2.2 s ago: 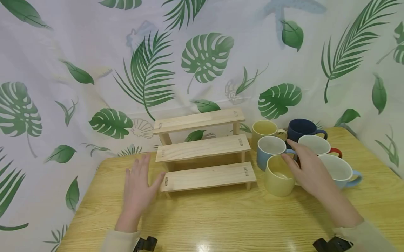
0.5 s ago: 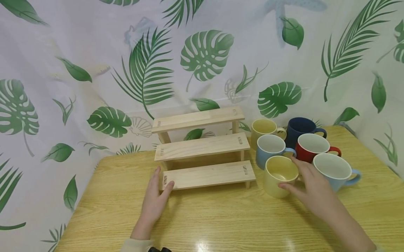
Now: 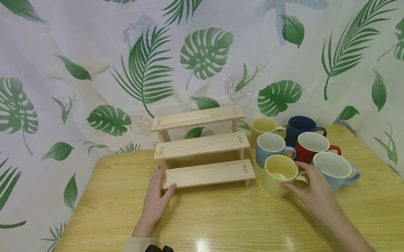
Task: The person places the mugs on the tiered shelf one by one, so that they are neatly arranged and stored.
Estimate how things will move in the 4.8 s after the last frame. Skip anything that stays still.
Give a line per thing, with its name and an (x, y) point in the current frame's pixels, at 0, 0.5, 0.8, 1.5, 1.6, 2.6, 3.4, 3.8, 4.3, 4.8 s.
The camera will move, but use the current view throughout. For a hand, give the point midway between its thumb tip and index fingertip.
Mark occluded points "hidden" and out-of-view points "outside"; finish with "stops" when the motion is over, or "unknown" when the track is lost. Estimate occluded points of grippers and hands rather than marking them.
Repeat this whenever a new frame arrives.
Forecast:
pale yellow mug: (280, 176) (279, 175) (280, 176) (280, 175) (280, 176) (280, 175) (275, 178) (274, 170) (258, 155) (229, 139)
right hand: (286, 169) (287, 171) (289, 171) (290, 170) (291, 169) (290, 167) (287, 164) (290, 156) (275, 142) (246, 124)

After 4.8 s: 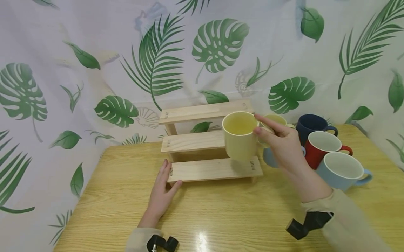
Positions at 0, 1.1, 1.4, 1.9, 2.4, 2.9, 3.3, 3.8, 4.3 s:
pale yellow mug: (241, 136) (186, 102) (183, 98) (180, 99) stops
right hand: (258, 121) (202, 89) (197, 86) (193, 87) (194, 89) (203, 92) (220, 104) (233, 124) (245, 140)

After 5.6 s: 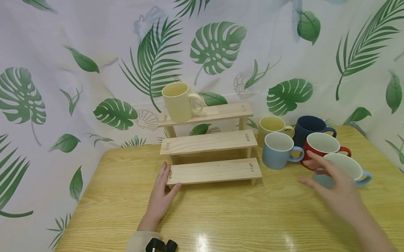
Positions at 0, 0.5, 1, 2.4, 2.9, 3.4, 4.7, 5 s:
light blue mug: (339, 172) (339, 172) (339, 172) (337, 176) (339, 178) (339, 178) (325, 163) (305, 150)
right hand: (301, 162) (333, 162) (355, 158) (344, 165) (345, 166) (348, 170) (340, 154) (322, 141)

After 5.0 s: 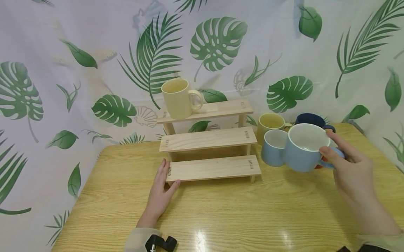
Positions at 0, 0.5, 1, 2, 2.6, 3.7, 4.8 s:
light blue mug: (306, 148) (278, 126) (256, 105) (226, 93) (220, 94) stops
right hand: (322, 139) (295, 116) (272, 94) (239, 80) (234, 82) (241, 88) (278, 120)

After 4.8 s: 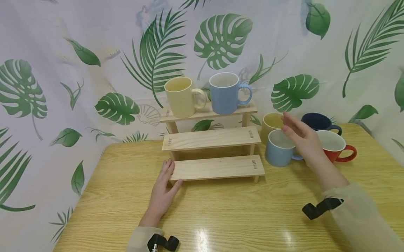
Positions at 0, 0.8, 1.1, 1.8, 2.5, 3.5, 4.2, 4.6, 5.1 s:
right hand: (283, 120) (290, 138) (291, 140) (292, 144) (289, 148) (286, 141) (286, 140) (288, 141) (291, 142)

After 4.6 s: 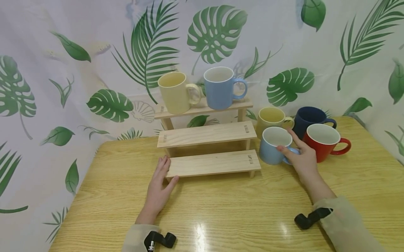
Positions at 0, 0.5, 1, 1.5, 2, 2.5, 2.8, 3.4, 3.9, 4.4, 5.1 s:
light blue mug: (275, 146) (277, 147) (278, 145) (282, 137) (272, 131) (250, 126) (238, 124) (214, 125) (195, 125) (181, 127) (179, 127)
right hand: (284, 136) (286, 137) (289, 134) (295, 125) (286, 119) (264, 113) (252, 111) (229, 112) (210, 113) (197, 114) (195, 114)

